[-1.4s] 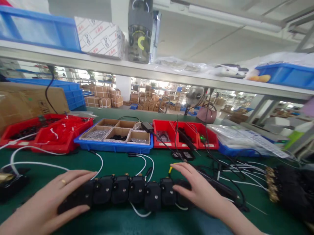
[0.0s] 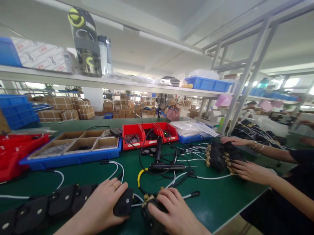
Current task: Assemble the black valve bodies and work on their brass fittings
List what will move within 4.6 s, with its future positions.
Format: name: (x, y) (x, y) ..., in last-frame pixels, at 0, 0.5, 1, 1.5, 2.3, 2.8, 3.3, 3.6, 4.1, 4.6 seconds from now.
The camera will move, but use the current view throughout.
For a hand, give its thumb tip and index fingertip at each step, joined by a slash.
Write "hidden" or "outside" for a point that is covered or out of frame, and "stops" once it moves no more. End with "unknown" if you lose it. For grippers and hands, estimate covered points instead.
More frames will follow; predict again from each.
black valve body with white cable: (98, 193) (98, 193) (98, 193) (98, 193) (98, 193) (98, 193) (113, 207) (115, 217) (131, 211) (157, 206)
black valve body with white cable: (124, 202) (128, 195) (145, 194) (143, 218) (155, 198) (146, 207) (145, 203) (145, 203) (148, 204) (175, 190)
black valve body with white cable: (154, 216) (171, 214) (173, 201) (171, 207) (168, 194) (163, 202) (163, 202) (163, 202) (174, 188) (186, 175)
black valve body with white cable: hidden hidden hidden hidden (179, 189) (177, 190) (177, 190) (177, 190) (177, 190) (194, 164)
black electric screwdriver with yellow cord guard: (167, 167) (167, 167) (167, 167) (167, 167) (167, 167) (166, 168) (150, 151) (149, 154) (148, 165) (148, 165)
left hand: (122, 213)/(129, 189) (128, 205)/(130, 183) (146, 201)/(141, 184) outside/(148, 195) (161, 206)/(159, 185) (137, 219)/(143, 196) (109, 233)/(120, 194) outside/(124, 200) (125, 233)/(133, 194) unknown
right hand: (154, 212)/(149, 205) (183, 208)/(165, 204) (189, 202)/(169, 189) (178, 215)/(164, 190) (178, 196)/(172, 180) (164, 170)/(165, 165) (148, 153)/(148, 148) (144, 154)/(143, 148) (143, 220)/(144, 192) (184, 199)/(180, 178)

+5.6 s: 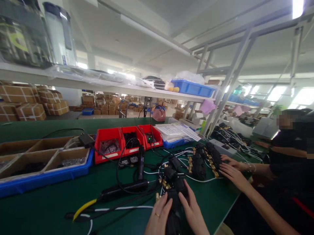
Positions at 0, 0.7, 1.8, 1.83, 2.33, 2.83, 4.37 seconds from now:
black valve body with white cable: (172, 224) hidden (178, 219) (180, 218) (184, 213) (179, 185) hidden
black valve body with white cable: (173, 201) (170, 200) (175, 193) (176, 192) (177, 191) hidden hidden
black valve body with white cable: (180, 187) (178, 182) (178, 182) (178, 182) (183, 175) (182, 169) hidden
black valve body with white cable: (170, 172) (170, 172) (170, 172) (170, 172) (174, 163) (178, 159) hidden
black electric screwdriver with yellow cord guard: (124, 190) (120, 190) (105, 182) stops
left hand: (168, 225)/(171, 201) (138, 184)/(146, 180) (158, 204)/(165, 188) (160, 203)/(166, 188) (174, 169)/(170, 161) (170, 165)/(173, 159) unknown
right hand: (182, 193)/(184, 181) (168, 213)/(163, 197) (174, 215)/(186, 201) (175, 214)/(186, 201) (180, 211)/(185, 196) (175, 187)/(181, 177) outside/(76, 214)

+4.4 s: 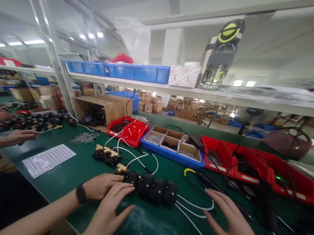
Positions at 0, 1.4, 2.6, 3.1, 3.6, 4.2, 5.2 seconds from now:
group of four black valve bodies: (150, 187) outside outside outside outside outside outside
right hand: (209, 212)/(206, 195) outside outside outside outside outside outside

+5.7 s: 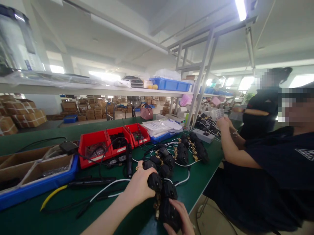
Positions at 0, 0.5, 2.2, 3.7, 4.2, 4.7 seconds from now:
group of four black valve bodies: (162, 188) (164, 181) hidden hidden (123, 193) (123, 193)
left hand: (151, 194)/(157, 175) (150, 193)/(154, 168) unknown
right hand: (168, 219)/(169, 202) (179, 205)/(177, 191) unknown

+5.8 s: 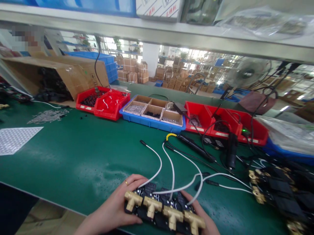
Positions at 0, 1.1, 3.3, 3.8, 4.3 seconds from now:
row of black valves with brass T-fittings: (163, 210) (158, 207) hidden hidden hidden
black electric screwdriver with yellow cord guard: (196, 148) (194, 146) hidden outside outside
left hand: (142, 225)/(150, 184) (118, 183)/(116, 184) unknown
right hand: (181, 230)/(180, 191) (201, 152)/(198, 148) unknown

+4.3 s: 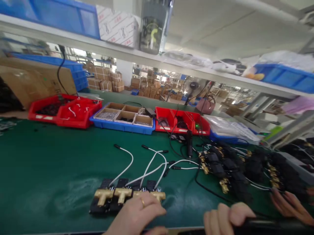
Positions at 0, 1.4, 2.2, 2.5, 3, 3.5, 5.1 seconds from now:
black electric screwdriver with yellow cord guard: (255, 228) (201, 199) (197, 211) (181, 203) (185, 200) (174, 194) hidden
right hand: (241, 201)/(233, 198) (228, 227)/(180, 187) (196, 208)/(178, 197) (167, 194)/(158, 192) (172, 193)/(162, 190) (176, 220)/(151, 192) unknown

